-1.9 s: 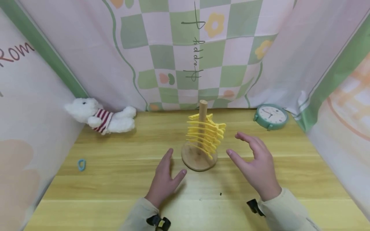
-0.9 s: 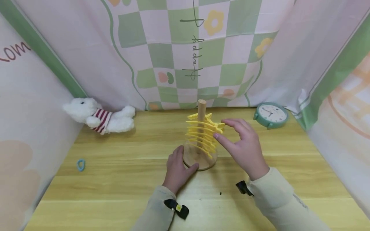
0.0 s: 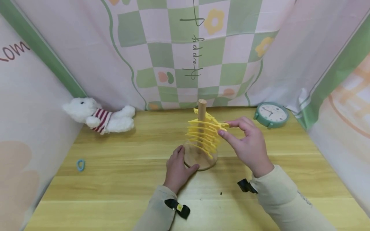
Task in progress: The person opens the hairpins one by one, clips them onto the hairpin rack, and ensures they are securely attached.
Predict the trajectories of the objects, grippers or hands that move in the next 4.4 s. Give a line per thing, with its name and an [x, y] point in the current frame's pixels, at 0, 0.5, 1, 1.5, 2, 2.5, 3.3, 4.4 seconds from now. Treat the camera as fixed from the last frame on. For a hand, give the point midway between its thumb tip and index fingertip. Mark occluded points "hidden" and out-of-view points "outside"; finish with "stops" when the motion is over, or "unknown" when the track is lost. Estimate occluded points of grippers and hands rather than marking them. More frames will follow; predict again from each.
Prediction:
yellow hairpin: [210, 121] [215, 120] [225, 121] [240, 123] [248, 128] [255, 131] [263, 135] [261, 135]
right hand: [230, 129] [235, 129] [246, 130] [259, 135] [266, 138] [273, 140] [279, 141] [277, 142]

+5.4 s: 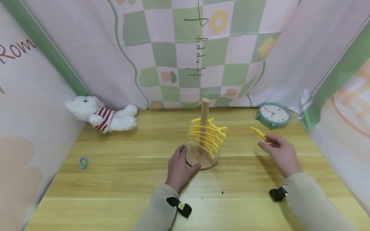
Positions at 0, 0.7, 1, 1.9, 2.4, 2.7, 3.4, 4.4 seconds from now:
yellow hairpin: [204, 148] [204, 148] [204, 148] [204, 148] [203, 148] [203, 148] [210, 149] [226, 153]
right hand: [270, 139] [249, 142] [242, 145] [220, 154] [218, 153] [218, 154] [225, 156] [242, 162]

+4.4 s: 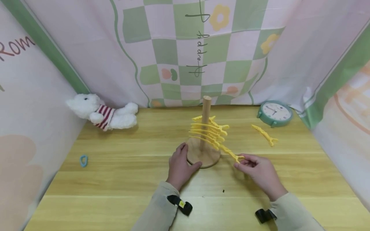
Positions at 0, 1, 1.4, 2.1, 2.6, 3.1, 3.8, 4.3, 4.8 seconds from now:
yellow hairpin: [228, 151] [249, 145] [254, 144] [254, 137] stops
right hand: [243, 160] [262, 152] [268, 150] [267, 145] [266, 144] [268, 141] [250, 138] [231, 142] [220, 148]

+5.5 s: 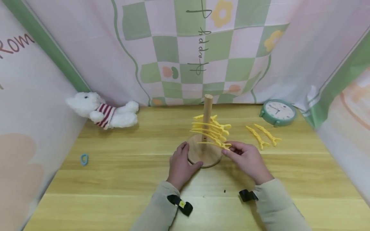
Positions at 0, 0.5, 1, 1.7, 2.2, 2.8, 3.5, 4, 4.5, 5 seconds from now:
yellow hairpin: [214, 141] [224, 140] [235, 140] [249, 142] [246, 140] stops
right hand: [230, 147] [240, 148] [247, 148] [255, 154] [257, 151] [254, 144] [237, 143] [228, 143] [225, 143] [228, 144]

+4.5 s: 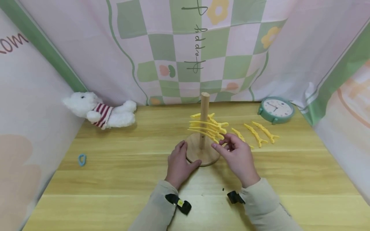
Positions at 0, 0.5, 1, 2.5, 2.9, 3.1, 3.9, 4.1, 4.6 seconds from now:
yellow hairpin: [206, 133] [208, 134] [216, 136] [245, 130] [252, 128] [257, 129] [271, 128] [278, 130] [286, 132]
right hand: [223, 141] [226, 142] [234, 143] [263, 137] [270, 135] [274, 134] [290, 137] [295, 138] [302, 139]

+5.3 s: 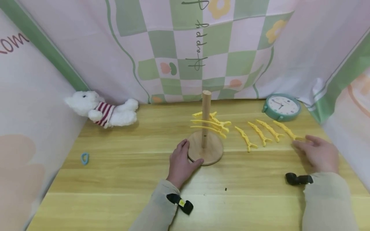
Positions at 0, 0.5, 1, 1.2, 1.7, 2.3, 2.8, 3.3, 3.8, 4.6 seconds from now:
yellow hairpin: [211, 128] [211, 128] [211, 128] [211, 128] [211, 128] [211, 128] [218, 131] [230, 137] [248, 145] [281, 155]
right hand: [310, 137] [303, 135] [284, 128] [272, 128] [248, 133] [233, 137] [236, 137] [251, 146] [268, 155] [299, 164]

